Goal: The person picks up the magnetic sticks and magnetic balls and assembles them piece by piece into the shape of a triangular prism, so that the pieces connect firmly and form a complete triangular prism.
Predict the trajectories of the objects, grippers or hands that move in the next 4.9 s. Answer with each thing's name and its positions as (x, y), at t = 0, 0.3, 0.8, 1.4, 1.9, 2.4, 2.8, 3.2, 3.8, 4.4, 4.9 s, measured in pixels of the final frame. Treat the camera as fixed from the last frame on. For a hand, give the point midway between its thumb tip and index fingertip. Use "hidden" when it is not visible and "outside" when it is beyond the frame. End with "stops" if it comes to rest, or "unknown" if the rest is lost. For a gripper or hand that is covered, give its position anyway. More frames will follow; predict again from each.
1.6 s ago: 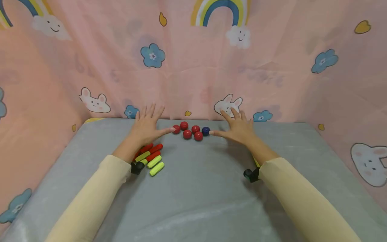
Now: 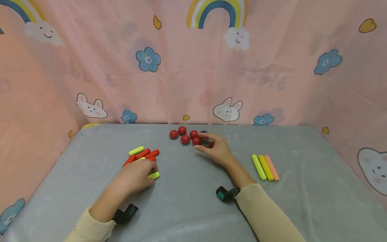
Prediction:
short neon yellow magnetic stick: (154, 176) (151, 174) (174, 162) (193, 148) (193, 147) (193, 147) (193, 148) (194, 147) (191, 146) (193, 146) (197, 138)
red magnetic ball: (197, 141) (196, 142) (197, 144) (206, 135) (210, 131) (203, 139) (201, 140) (200, 141) (202, 143) (205, 146) (209, 142)
left hand: (160, 178) (158, 176) (181, 164) (200, 149) (200, 148) (201, 148) (200, 149) (200, 149) (198, 147) (196, 143) (188, 135)
right hand: (202, 140) (202, 142) (202, 143) (210, 135) (215, 129) (208, 136) (206, 137) (205, 138) (203, 143) (200, 146) (205, 139)

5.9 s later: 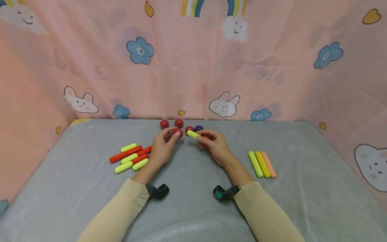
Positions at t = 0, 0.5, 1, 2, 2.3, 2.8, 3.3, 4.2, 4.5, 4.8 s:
short neon yellow magnetic stick: (193, 135) (193, 136) (192, 137) (193, 145) (195, 147) (199, 146) stops
red magnetic ball: (206, 138) (205, 139) (204, 139) (202, 156) (203, 159) (205, 158) stops
red magnetic ball: (178, 133) (179, 133) (180, 133) (184, 136) (188, 137) (193, 134) stops
short red magnetic stick: (145, 151) (145, 151) (145, 151) (145, 151) (145, 151) (145, 151) (145, 151) (149, 141) stops
short neon yellow magnetic stick: (129, 158) (129, 158) (129, 158) (129, 158) (129, 158) (129, 158) (129, 158) (137, 155) (138, 154) (138, 159)
left hand: (184, 131) (185, 131) (187, 131) (190, 133) (190, 132) (165, 136) (154, 147) (158, 144) (160, 141) (161, 142)
right hand: (202, 135) (202, 135) (200, 137) (196, 140) (196, 138) (200, 134) stops

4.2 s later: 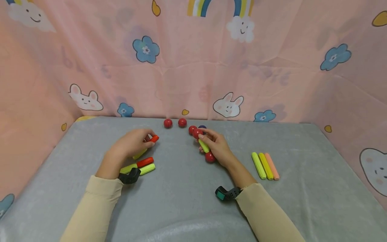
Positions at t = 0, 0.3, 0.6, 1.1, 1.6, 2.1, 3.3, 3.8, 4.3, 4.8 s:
red magnetic ball: (198, 134) (198, 133) (197, 134) (198, 132) (195, 134) (195, 135) (197, 135) (201, 134) (207, 133) (215, 130)
short red magnetic stick: (153, 140) (155, 138) (156, 139) (174, 139) (184, 142) (187, 143) (193, 145) (194, 145) (197, 143) (203, 134)
left hand: (161, 142) (164, 140) (165, 141) (182, 141) (192, 145) (194, 145) (200, 148) (199, 148) (199, 149) (193, 133)
right hand: (204, 133) (204, 133) (204, 132) (205, 131) (202, 134) (202, 134) (203, 135) (204, 135) (208, 134) (214, 130)

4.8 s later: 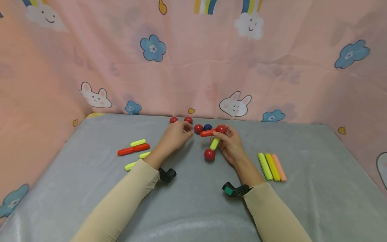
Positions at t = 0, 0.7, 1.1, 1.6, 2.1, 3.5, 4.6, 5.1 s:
short neon yellow magnetic stick: (215, 143) (219, 140) (218, 141) (219, 139) (218, 140) (217, 140) (208, 148) (209, 147)
red magnetic ball: (209, 155) (213, 151) (212, 151) (211, 150) (211, 149) (209, 148) (196, 145) (197, 143)
red magnetic ball: (221, 130) (226, 128) (226, 128) (226, 128) (227, 127) (227, 130) (218, 152) (219, 151)
red magnetic ball: (198, 128) (199, 130) (200, 130) (201, 126) (201, 126) (202, 125) (211, 127) (214, 126)
short red magnetic stick: (208, 133) (213, 130) (213, 130) (213, 129) (213, 129) (214, 127) (216, 142) (217, 141)
left hand: (199, 132) (206, 129) (208, 130) (208, 125) (208, 125) (208, 123) (214, 125) (211, 141)
right hand: (220, 129) (226, 125) (226, 126) (227, 126) (227, 126) (225, 126) (215, 127) (219, 125)

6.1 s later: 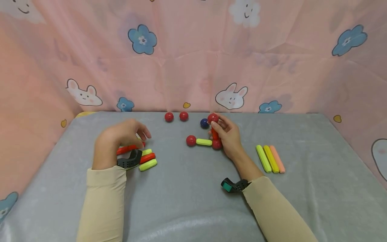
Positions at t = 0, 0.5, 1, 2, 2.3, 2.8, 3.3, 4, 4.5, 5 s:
red magnetic ball: (213, 119) (213, 119) (213, 119) (212, 120) (212, 119) (212, 119) (211, 120) (207, 122) (205, 124) (204, 124)
short neon yellow magnetic stick: (146, 153) (147, 152) (150, 146) (186, 126) (194, 131) (196, 131) (197, 131) (198, 134) stops
left hand: (153, 143) (155, 149) (160, 142) (195, 124) (203, 128) stops
right hand: (218, 118) (218, 118) (218, 119) (218, 119) (218, 119) (217, 120) (216, 120) (213, 122) (211, 124) (214, 121)

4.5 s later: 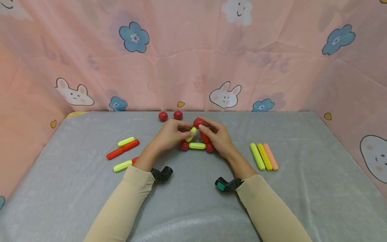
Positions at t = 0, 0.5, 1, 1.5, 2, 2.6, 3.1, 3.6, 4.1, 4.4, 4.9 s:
red magnetic ball: (199, 122) (198, 123) (196, 125) (192, 127) (189, 128) stops
short red magnetic stick: (205, 136) (204, 135) (202, 137) (200, 139) (196, 137) stops
short neon yellow magnetic stick: (191, 134) (190, 133) (189, 136) (188, 138) (185, 138) stops
short neon yellow magnetic stick: (123, 166) (123, 166) (123, 166) (123, 166) (123, 166) (123, 166) (123, 166) (125, 163) (127, 161) (128, 159) (128, 157)
left hand: (200, 130) (198, 130) (198, 127) (197, 129) (194, 130) (190, 131) (159, 143) (140, 160) (139, 162) (139, 160) (140, 157)
right hand: (205, 122) (209, 120) (205, 124) (201, 127) (202, 132) (204, 141) stops

